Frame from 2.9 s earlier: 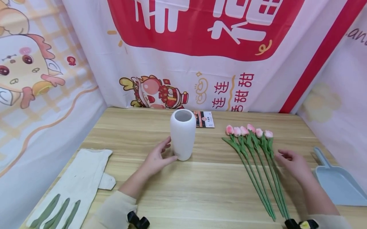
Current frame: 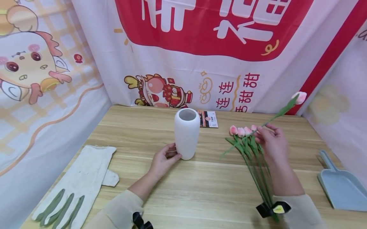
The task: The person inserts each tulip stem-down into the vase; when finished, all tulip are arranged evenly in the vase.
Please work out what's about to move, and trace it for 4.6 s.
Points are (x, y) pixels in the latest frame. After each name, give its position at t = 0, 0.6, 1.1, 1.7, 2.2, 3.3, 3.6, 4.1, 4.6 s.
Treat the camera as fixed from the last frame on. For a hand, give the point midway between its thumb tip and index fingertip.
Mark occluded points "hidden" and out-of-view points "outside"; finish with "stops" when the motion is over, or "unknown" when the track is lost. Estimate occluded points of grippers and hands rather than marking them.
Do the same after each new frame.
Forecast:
pale pink tulip: (267, 123) (259, 100) (256, 87) (209, 77) (182, 99) (174, 100) stops
pale pink tulip: (270, 149) (270, 149) (270, 149) (270, 149) (270, 149) (270, 149) (270, 149) (270, 149) (276, 170)
right hand: (258, 125) (251, 99) (235, 92) (198, 103) (189, 109) (241, 124) (259, 134) (273, 154) (271, 164)

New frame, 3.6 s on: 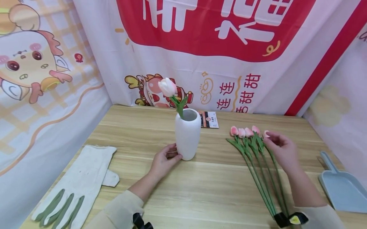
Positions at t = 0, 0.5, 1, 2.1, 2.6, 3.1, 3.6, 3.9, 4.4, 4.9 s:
pale pink tulip: (277, 170) (277, 170) (277, 171) (280, 162) (266, 139) (255, 124) (251, 105) (252, 94) (250, 86) (229, 76)
right hand: (260, 135) (274, 155) (272, 165) (275, 155) (261, 138) (250, 124) (246, 104) (244, 94) (236, 89) (208, 96)

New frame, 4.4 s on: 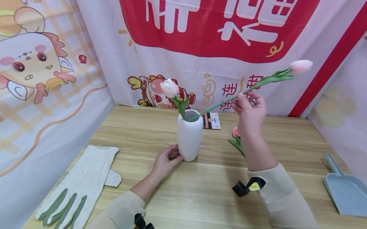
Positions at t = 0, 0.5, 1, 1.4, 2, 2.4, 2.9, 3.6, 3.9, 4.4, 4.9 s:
pale pink tulip: (253, 87) (231, 78) (191, 85) (185, 96) stops
pink tulip: (270, 168) (270, 168) (270, 168) (270, 168) (270, 168) (270, 168) (270, 168) (271, 169) (270, 168) (273, 165) (270, 150)
right hand: (239, 90) (211, 98) (192, 108) (193, 108) (225, 115) (250, 129) (265, 147) (264, 163) (265, 163) (266, 158) (266, 148)

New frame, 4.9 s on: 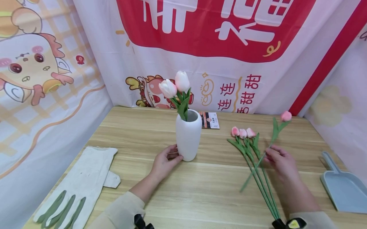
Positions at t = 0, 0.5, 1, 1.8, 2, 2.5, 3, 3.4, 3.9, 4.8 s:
pink tulip: (268, 149) (268, 139) (268, 128) (264, 95) (263, 88) (235, 69) (202, 74) (187, 91) (204, 94) (205, 97)
right hand: (264, 146) (261, 139) (259, 128) (249, 95) (242, 92) (210, 95) (192, 104) (193, 108) (200, 103) (245, 125)

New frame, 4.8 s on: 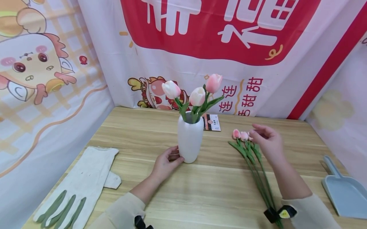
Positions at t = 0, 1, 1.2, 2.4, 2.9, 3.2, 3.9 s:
pink tulip: (264, 170) (264, 170) (264, 171) (269, 164) (261, 148) (260, 137) (268, 113)
right hand: (246, 128) (258, 161) (257, 163) (261, 156) (258, 144) (254, 137) (264, 112)

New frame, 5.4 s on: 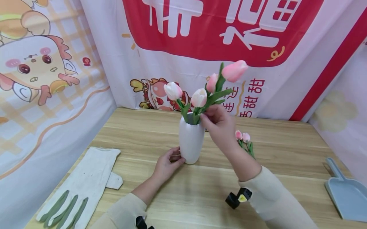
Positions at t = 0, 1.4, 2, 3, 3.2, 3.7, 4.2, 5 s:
pink tulip: (218, 92) (207, 106) stops
pale pink tulip: (251, 148) (251, 148) (251, 148) (259, 172) (259, 172) (267, 169) (265, 155) (265, 137)
right hand: (200, 112) (221, 123) (253, 146) (253, 170) (254, 171) (260, 163) (261, 152) (256, 138)

